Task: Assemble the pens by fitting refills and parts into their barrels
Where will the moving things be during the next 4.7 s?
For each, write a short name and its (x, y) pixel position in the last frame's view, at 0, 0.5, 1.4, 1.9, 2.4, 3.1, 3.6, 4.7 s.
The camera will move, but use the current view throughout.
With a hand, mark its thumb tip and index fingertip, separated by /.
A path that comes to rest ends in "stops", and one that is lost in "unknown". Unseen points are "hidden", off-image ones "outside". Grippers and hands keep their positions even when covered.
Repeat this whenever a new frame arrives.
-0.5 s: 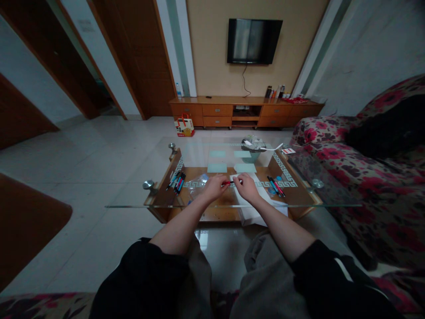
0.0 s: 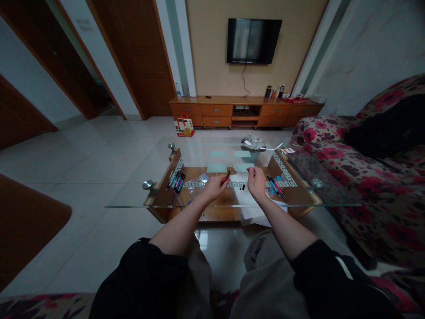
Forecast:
black pen grip section: (243, 187) (243, 186) (240, 178) (238, 176) (239, 174) (237, 176) (237, 176) (235, 180)
right hand: (252, 170)/(247, 171) (246, 189)/(242, 180) (242, 177)/(240, 175) (243, 175)/(240, 173) (244, 174)/(241, 172) (242, 175)/(240, 173) (242, 175)/(239, 173) (235, 182)/(232, 177)

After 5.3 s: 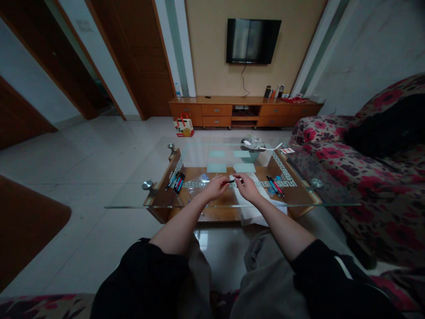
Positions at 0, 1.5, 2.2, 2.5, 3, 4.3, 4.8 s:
red pen: (228, 182) (228, 184) (226, 183) (224, 180) (220, 183) (223, 185) (224, 185)
small pen tip: hidden (239, 188) (237, 184) (236, 180) (234, 178) (231, 184) (231, 184)
left hand: (229, 184)/(230, 185) (231, 190)/(232, 181) (228, 186)/(228, 187) (223, 186)/(226, 184) (221, 185)/(221, 187) stops
right hand: (237, 179)/(233, 176) (241, 188)/(238, 187) (239, 185)/(237, 185) (238, 182)/(237, 180) (236, 180)/(235, 178) (231, 186)/(230, 185) (231, 186)/(230, 185)

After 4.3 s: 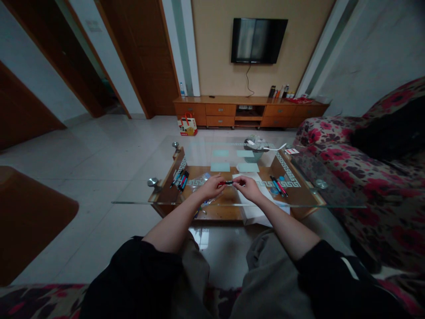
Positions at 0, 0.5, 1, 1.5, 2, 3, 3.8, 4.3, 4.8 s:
red pen: (226, 183) (227, 183) (229, 183) (227, 181) (227, 181) (227, 179) (228, 177) (235, 179) (234, 180)
black pen grip section: (230, 183) (231, 183) (233, 184) (232, 181) (231, 181) (235, 179) (234, 172) stops
small pen tip: (234, 182) (234, 182) hidden hidden hidden hidden (239, 169) (244, 168) (240, 168)
left hand: (226, 186)/(225, 186) (226, 186)/(227, 186) (226, 186)/(227, 185) (226, 184)/(226, 185) (225, 184)/(227, 184) (223, 182)/(223, 182) (226, 184)/(225, 184) (230, 197)/(235, 184) (230, 197)/(233, 188)
right hand: (234, 184)/(233, 183) (234, 183)/(233, 183) (237, 178)/(236, 187) (237, 180)/(237, 184) (236, 181)/(236, 184) (241, 177)/(240, 182) (238, 176)/(238, 181) (236, 178)/(236, 183) (234, 179)/(234, 184)

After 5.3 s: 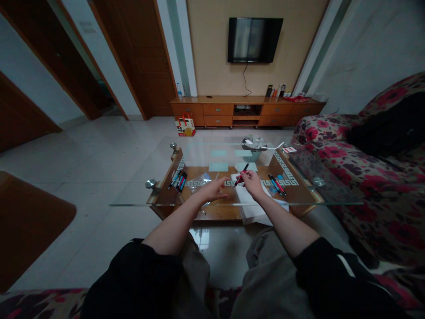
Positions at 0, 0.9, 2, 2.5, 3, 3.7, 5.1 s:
red pen: (240, 176) (280, 183) hidden hidden hidden (278, 184) (278, 184)
dark pen: hidden hidden hidden hidden (179, 171) (225, 181) (224, 186)
left hand: (227, 197)/(230, 181) (222, 191)/(223, 187) (205, 178)/(206, 177) (175, 183)/(174, 180) (176, 178)/(177, 175) (215, 180)/(219, 180) (224, 188)/(226, 186)
right hand: (242, 172)/(242, 176) (280, 182)/(280, 182) (278, 180)/(280, 182) (277, 177)/(278, 176) (271, 176)/(271, 176) (239, 181)/(237, 182) (231, 183)/(232, 191)

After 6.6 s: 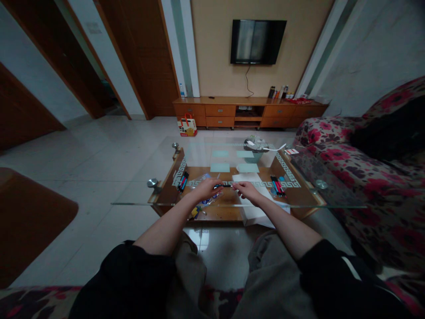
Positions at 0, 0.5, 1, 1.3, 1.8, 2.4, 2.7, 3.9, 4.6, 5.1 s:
right hand: (233, 184)/(234, 190) (233, 184)/(234, 190) (234, 186)/(234, 186) (238, 184)/(239, 185) (238, 192)/(234, 192) (239, 195)/(233, 191) (235, 192)/(234, 185) (229, 189)/(230, 190) stops

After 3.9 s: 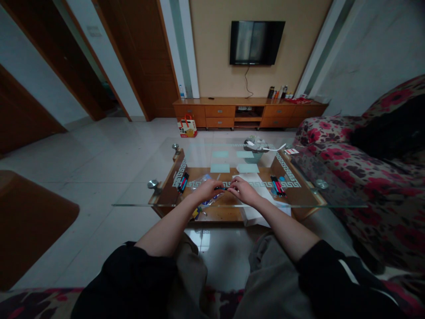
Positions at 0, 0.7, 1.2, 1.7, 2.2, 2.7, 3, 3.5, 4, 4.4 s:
black pen grip section: (228, 188) (230, 187) (230, 187) (233, 185) (242, 186) (239, 186) (243, 185) (245, 188) hidden hidden
right hand: (229, 190)/(230, 190) (230, 189)/(230, 190) (230, 189)/(230, 188) (233, 187)/(233, 185) (244, 187)/(243, 185) (242, 188)/(240, 186) (245, 186)/(242, 184) (245, 188)/(241, 184) (245, 185)/(244, 176) (234, 184)/(232, 182)

